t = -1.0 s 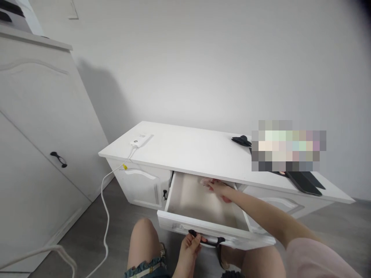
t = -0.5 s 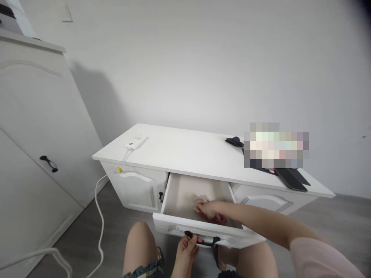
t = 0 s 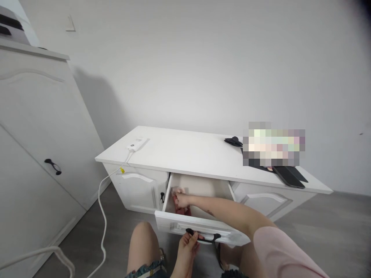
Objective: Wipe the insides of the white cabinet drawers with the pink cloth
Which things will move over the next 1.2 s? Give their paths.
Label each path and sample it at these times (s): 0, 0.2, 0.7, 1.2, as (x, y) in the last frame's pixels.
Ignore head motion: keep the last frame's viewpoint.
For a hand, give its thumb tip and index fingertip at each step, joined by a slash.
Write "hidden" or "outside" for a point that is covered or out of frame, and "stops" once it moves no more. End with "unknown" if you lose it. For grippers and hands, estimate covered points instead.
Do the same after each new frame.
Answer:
pink cloth: (181, 203) (183, 201) (165, 199) hidden
right hand: (175, 207)/(173, 198) (180, 200)/(177, 194) (165, 212)/(156, 209) unknown

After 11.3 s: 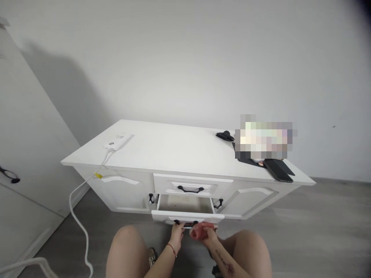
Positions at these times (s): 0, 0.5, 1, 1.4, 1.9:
pink cloth: hidden (199, 216) (200, 241) (199, 252) outside
white drawer with black handle: (187, 219) (184, 210) (187, 201) stops
left hand: (185, 222)/(182, 223) (184, 214)/(180, 213) (184, 201)/(180, 201) (186, 207)/(183, 208) (184, 269)/(195, 265)

